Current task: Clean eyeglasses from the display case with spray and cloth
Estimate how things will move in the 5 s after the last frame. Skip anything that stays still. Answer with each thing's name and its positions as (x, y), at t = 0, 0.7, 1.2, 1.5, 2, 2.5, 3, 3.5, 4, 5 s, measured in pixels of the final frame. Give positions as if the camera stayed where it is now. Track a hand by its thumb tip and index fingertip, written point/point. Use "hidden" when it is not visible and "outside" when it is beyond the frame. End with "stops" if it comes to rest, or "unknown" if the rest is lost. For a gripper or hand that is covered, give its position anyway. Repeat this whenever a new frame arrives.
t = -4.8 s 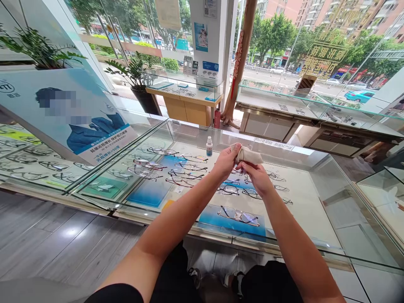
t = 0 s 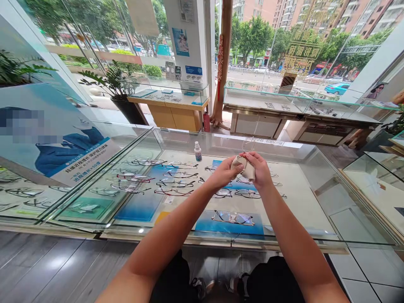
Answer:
beige cleaning cloth: (244, 167) (244, 168) (243, 168) (237, 169) (230, 156) (243, 162) (238, 164) (236, 150) stops
thin gold-rimmed eyeglasses: (246, 155) (244, 155) (243, 155) (242, 155) (239, 157) (250, 157) (256, 157) (251, 152) (248, 164) (233, 151)
left hand: (247, 165)/(246, 164) (246, 165)/(246, 165) (242, 159)/(242, 165) (242, 158)/(245, 160) (224, 144)/(227, 154) (248, 163)/(252, 159) (237, 153)/(237, 159) (234, 153)/(230, 143) (245, 166)/(239, 146) (232, 151)/(219, 141)
right hand: (246, 154)/(246, 157) (246, 154)/(245, 157) (244, 154)/(244, 157) (242, 155)/(241, 158) (252, 151)/(250, 154) (251, 152)/(250, 155) (258, 149)/(256, 153) (252, 152)/(251, 156) (250, 163)/(252, 168) (245, 157)/(252, 147)

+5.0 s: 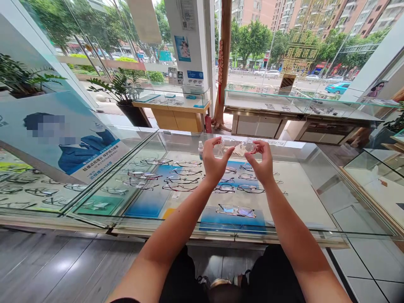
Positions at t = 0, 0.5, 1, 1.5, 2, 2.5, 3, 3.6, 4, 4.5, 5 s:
thin gold-rimmed eyeglasses: (234, 148) (239, 111) (245, 105) (245, 103) (244, 103) (246, 103) (244, 105) (244, 103) stops
left hand: (234, 148)/(221, 139) (240, 114)/(219, 100) (240, 111)/(221, 93) (238, 113)/(220, 94) (236, 111)/(222, 93) (238, 112)/(222, 98) (241, 110)/(221, 94) (240, 109)/(222, 93) (240, 110)/(218, 93) (240, 111)/(219, 93) (236, 109)/(218, 90)
right hand: (245, 154)/(252, 144) (259, 119)/(269, 102) (259, 115)/(272, 100) (258, 114)/(269, 100) (258, 114)/(267, 99) (260, 114)/(270, 98) (259, 116)/(269, 100) (263, 114)/(271, 97) stops

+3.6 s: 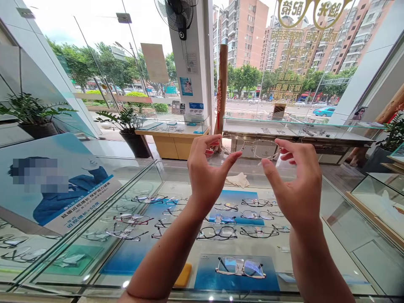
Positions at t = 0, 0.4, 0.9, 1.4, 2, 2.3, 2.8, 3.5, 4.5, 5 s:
left hand: (242, 153)/(223, 139) (242, 154)/(219, 140) (242, 154)/(220, 140) (238, 151)/(219, 134) (239, 151)/(221, 135) (236, 151)/(210, 135) (235, 151)/(209, 136) (236, 149)/(214, 138) stops
right hand: (267, 160)/(273, 143) (267, 158)/(274, 142) (267, 157)/(274, 142) (266, 159)/(273, 143) (264, 159)/(270, 143) (262, 157)/(267, 142) (259, 157)/(264, 140) (267, 146)/(263, 145) (271, 146)/(268, 144) (267, 147)/(263, 147)

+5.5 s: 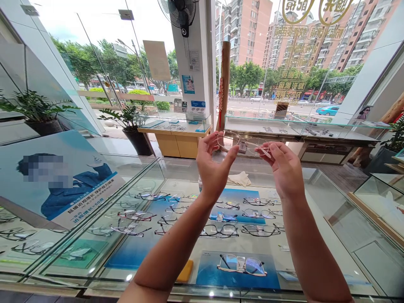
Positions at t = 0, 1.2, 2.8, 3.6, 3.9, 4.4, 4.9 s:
thin gold-rimmed eyeglasses: (244, 146) (247, 168) (142, 235) hidden hidden hidden hidden
left hand: (237, 147)/(220, 134) (242, 171)/(244, 144) (144, 236)/(148, 236) (143, 210)/(148, 207) (144, 207)/(149, 202) (153, 201)/(154, 197) (153, 187)/(149, 186)
right hand: (271, 144)/(264, 146) (249, 167)/(255, 173) (264, 268)/(270, 279) unknown

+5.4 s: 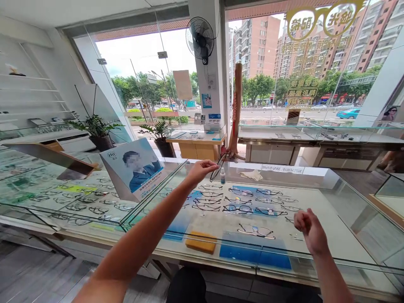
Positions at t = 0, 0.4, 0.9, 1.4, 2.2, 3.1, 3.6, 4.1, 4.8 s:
black-framed eyeglasses: (218, 168) (248, 170) (252, 176) (254, 179) (250, 173) (247, 170) (248, 170) (253, 171) (257, 173)
left hand: (220, 167)/(217, 169) (249, 170)/(246, 172) (252, 178)/(249, 179) (255, 180)/(252, 183) (248, 174)/(246, 175) (245, 172)/(244, 174) (247, 174)/(247, 176) (251, 177)/(250, 179) (248, 176)/(249, 175)
right hand: (305, 210)/(304, 226) (259, 178)/(268, 178) (256, 179)/(264, 180) (254, 181)/(262, 182) (264, 178)/(271, 180) (254, 182)/(257, 183) (257, 182)/(256, 172) (253, 183)/(254, 176) (253, 182)/(251, 178)

